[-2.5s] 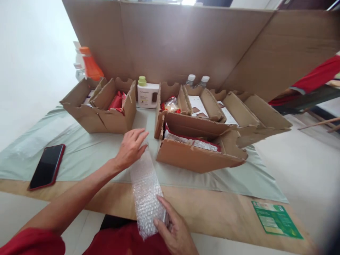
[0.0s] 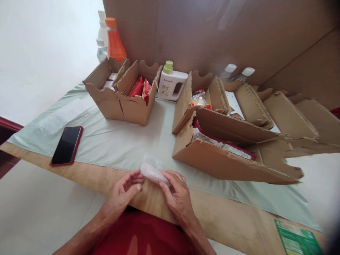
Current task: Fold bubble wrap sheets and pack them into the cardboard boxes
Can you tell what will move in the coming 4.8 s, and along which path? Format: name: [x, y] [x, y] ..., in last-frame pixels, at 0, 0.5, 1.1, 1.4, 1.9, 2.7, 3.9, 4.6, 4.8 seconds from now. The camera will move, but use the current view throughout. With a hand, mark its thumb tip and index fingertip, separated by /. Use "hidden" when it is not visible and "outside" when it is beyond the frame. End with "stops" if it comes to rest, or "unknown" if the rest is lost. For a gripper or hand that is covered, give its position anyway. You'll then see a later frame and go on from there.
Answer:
bubble wrap sheet: [153, 171] [174, 202] [221, 133] [215, 141] [179, 106] stops
cardboard box with maroon and white pouch: [228, 154] [228, 154] [243, 161] [241, 157] [261, 154] [158, 165] [180, 142] [173, 111] [173, 108]
left hand: [142, 182]/[142, 173] [164, 204]/[164, 190] [241, 156]/[220, 155] [240, 156]/[218, 155] [207, 146]/[225, 133] [136, 170]/[130, 159] [160, 170]/[153, 139] [153, 138]/[148, 126] [157, 130]/[153, 122]
right hand: [160, 182]/[157, 175] [195, 219]/[190, 205] [243, 136]/[239, 136] [232, 144]/[230, 150] [273, 155]/[270, 150] [193, 194]/[206, 168] [181, 182]/[191, 164] [198, 130]/[204, 113] [200, 118]/[196, 112]

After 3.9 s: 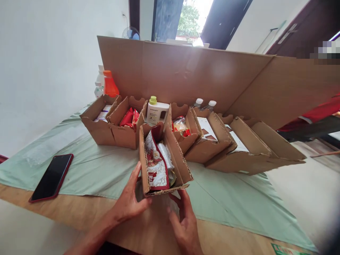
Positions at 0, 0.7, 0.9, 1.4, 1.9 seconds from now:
cardboard box with maroon and white pouch: [162, 164] [155, 137] [155, 135] [159, 131] [157, 129]
left hand: [147, 194]/[141, 163] [141, 161]/[136, 150] [144, 153]/[142, 146] [147, 145]/[144, 136] [130, 190]/[130, 175]
right hand: [169, 207]/[177, 186] [179, 152]/[182, 137] [180, 141]/[177, 136] [181, 146]/[179, 141] [133, 136]/[132, 121]

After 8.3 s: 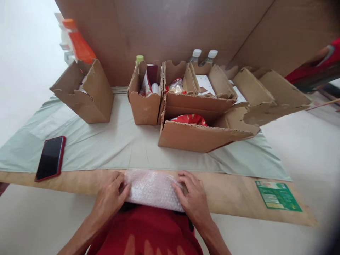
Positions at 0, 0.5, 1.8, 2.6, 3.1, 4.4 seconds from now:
bubble wrap sheet: [154, 189] [150, 185] [142, 161] [142, 158] [147, 164] [164, 182]
left hand: [126, 183]/[123, 187] [128, 170]/[124, 155] [131, 179]/[135, 167] [131, 169]/[133, 159] [137, 161]/[138, 155] [158, 186]/[163, 180]
right hand: [177, 182]/[177, 184] [177, 184]/[178, 171] [158, 188]/[156, 166] [151, 175]/[141, 169] [151, 163]/[151, 155] [174, 185]/[172, 168]

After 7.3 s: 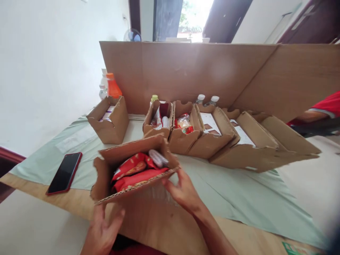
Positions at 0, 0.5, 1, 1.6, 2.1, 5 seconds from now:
bubble wrap sheet: [76, 138] [76, 138] [76, 138] [76, 138] [76, 138] [154, 204]
cardboard box with red snack bags: [135, 170] [115, 153] [131, 130] [131, 123] stops
cardboard box with white and purple packs: [109, 120] [109, 120] [109, 120] [109, 120] [105, 128] [195, 162]
left hand: [122, 205]/[112, 187] [116, 206]/[103, 187] [145, 164]/[135, 147] [123, 146]/[114, 130] [99, 136]/[100, 138] [118, 179]/[127, 178]
right hand: [163, 177]/[166, 155] [135, 150]/[137, 138] [145, 156]/[147, 150] [144, 158]/[145, 150] [144, 158]/[144, 151] [192, 206]/[164, 199]

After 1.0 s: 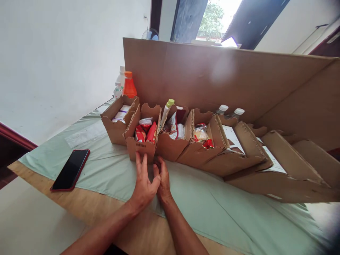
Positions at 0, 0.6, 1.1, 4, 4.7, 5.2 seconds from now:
bubble wrap sheet: [85, 135] [85, 135] [85, 135] [165, 228] [186, 231] [186, 231]
cardboard box with red snack bags: [144, 135] [146, 127] stops
cardboard box with white and purple packs: [120, 120] [120, 120] [117, 128] [219, 187] [219, 187] [225, 188]
left hand: [155, 174]/[146, 154] [134, 152]/[127, 134] [110, 138]/[112, 139] [131, 196]/[142, 198] [163, 196]/[165, 176] [189, 203]/[185, 178]
right hand: [155, 164]/[156, 157] [154, 166]/[154, 157] [154, 166]/[154, 157] [214, 243]/[178, 224] [241, 238]/[245, 221] [245, 213]/[242, 207]

